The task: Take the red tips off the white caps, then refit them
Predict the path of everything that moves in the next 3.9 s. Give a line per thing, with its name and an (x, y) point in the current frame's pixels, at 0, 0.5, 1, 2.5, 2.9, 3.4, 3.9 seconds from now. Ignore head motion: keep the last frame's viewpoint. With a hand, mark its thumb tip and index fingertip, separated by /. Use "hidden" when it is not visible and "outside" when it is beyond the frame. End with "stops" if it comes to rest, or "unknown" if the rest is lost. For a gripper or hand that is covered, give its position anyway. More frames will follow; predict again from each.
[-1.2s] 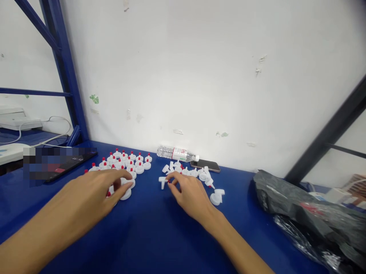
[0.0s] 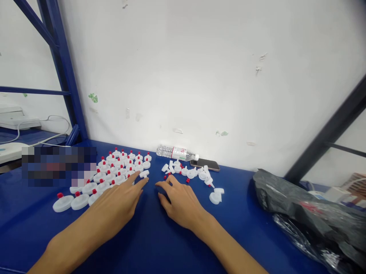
white spouted cap: (144, 174) (151, 174) (151, 182) (152, 210) (152, 210) (150, 215) (147, 217)
small red tip: hidden hidden hidden hidden (169, 186) (150, 202) (148, 208)
left hand: (137, 190)/(146, 179) (140, 198)/(148, 188) (139, 193)/(147, 191) (152, 204)/(155, 210) (152, 204)/(156, 209) (142, 212)/(145, 201) unknown
right hand: (161, 193)/(156, 185) (162, 190)/(158, 175) (149, 181)/(150, 183) (173, 193)/(172, 193) (170, 187)/(170, 188) (150, 205)/(150, 204) (142, 214)/(143, 213)

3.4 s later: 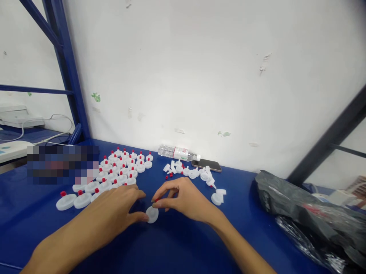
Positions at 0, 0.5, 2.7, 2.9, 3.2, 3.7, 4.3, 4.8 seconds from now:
white spouted cap: (152, 215) (149, 217) (49, 214) stops
white spouted cap: hidden hidden (185, 179) (181, 180) (155, 200) (152, 209) (150, 213) (148, 214)
small red tip: (153, 202) (150, 208) hidden hidden (45, 205) stops
small red tip: (173, 195) (173, 195) (173, 195) (173, 195) (168, 197) (159, 199) (145, 203) (149, 205)
right hand: (153, 205)/(152, 204) (144, 214)/(145, 213) (187, 174)/(185, 176) (181, 174)/(181, 176) (155, 192)/(158, 197) (169, 189)/(175, 193) (144, 202)/(145, 209) (142, 204)/(146, 201)

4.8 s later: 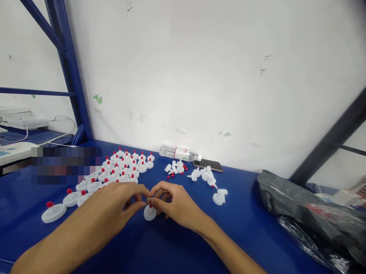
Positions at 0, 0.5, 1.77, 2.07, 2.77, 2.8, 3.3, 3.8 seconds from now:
white spouted cap: (150, 213) (151, 217) hidden hidden (76, 217) stops
white spouted cap: hidden (196, 174) (194, 174) (193, 173) (153, 211) (153, 212) (154, 213) (157, 207)
small red tip: (151, 205) (152, 204) hidden hidden (75, 208) stops
left hand: (140, 204)/(148, 203) (153, 204)/(153, 207) unknown
right hand: (143, 204)/(148, 201) (149, 202)/(154, 208) (191, 173)/(189, 171) (184, 173)/(185, 171) (175, 179)/(168, 175) (175, 180)/(168, 175) (172, 184)/(170, 185) (160, 190)/(162, 194)

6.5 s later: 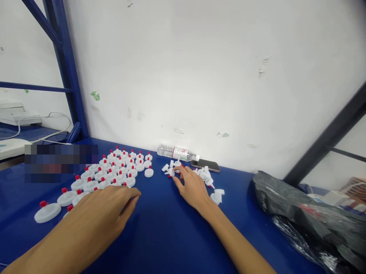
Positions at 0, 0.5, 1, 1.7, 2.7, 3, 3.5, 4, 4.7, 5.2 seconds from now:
white spouted cap: (172, 173) (171, 177) (165, 188) (154, 207) (153, 205) (151, 205) (143, 194) stops
white spouted cap: hidden hidden (178, 169) (178, 169) (178, 169) (178, 169) (178, 169) (178, 169) (178, 177) (151, 187)
small red tip: hidden hidden hidden hidden (154, 196) (153, 197) (143, 187) stops
right hand: (175, 177)/(173, 170) (170, 178)/(173, 172) (163, 177)/(156, 190) (167, 183)/(165, 185) (148, 201)/(151, 196) (146, 204)/(152, 193) (156, 186)/(159, 215) (179, 175)/(176, 167) (180, 171)/(180, 172) (180, 178)/(180, 180)

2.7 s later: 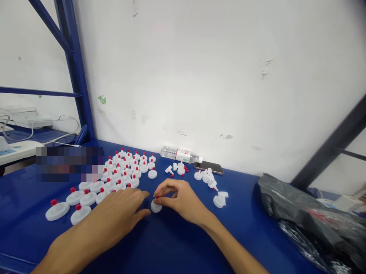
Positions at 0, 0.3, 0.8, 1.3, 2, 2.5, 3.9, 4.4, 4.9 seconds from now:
white spouted cap: (156, 206) (155, 206) (147, 195) stops
white spouted cap: (181, 171) (181, 171) (181, 171) (181, 171) (182, 178) (154, 188) stops
small red tip: (157, 197) (157, 198) (147, 188) stops
small red tip: hidden hidden hidden hidden hidden (183, 179) (155, 181) stops
left hand: (143, 210)/(145, 207) (141, 199)/(148, 196) (137, 190)/(142, 193) (141, 191)/(144, 194) (143, 193)/(146, 195) (147, 201)/(151, 203) (145, 204)/(149, 202) unknown
right hand: (152, 201)/(155, 197) (150, 204)/(156, 194) (159, 187)/(163, 216) (182, 177)/(179, 168) (183, 173)/(183, 173) (184, 180)/(184, 181) (180, 172)/(183, 192) (174, 178)/(176, 197) (174, 173)/(173, 164)

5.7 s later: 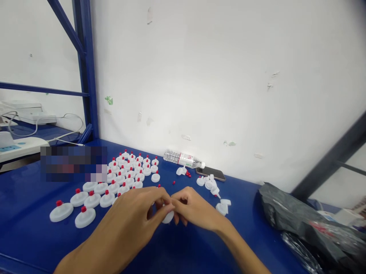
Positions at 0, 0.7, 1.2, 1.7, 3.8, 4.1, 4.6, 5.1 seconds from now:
white spouted cap: (168, 216) (164, 224) (163, 224) (163, 224) hidden hidden (144, 208) (144, 208)
white spouted cap: (201, 181) (201, 181) (201, 181) (201, 181) (201, 182) (197, 189) (188, 202) (188, 202)
small red tip: (174, 183) (175, 186) (168, 200) (167, 209) hidden hidden (143, 202) (142, 203)
left hand: (167, 205)/(168, 212) (161, 213)/(162, 223) (148, 210)/(152, 203) (148, 200)/(149, 200) unknown
right hand: (164, 202)/(176, 223) (176, 186)/(176, 187) (165, 208)/(168, 202) (162, 220)/(164, 212) (206, 176)/(204, 176) (197, 182)/(198, 185) (209, 169)/(211, 159) (200, 178)/(191, 173)

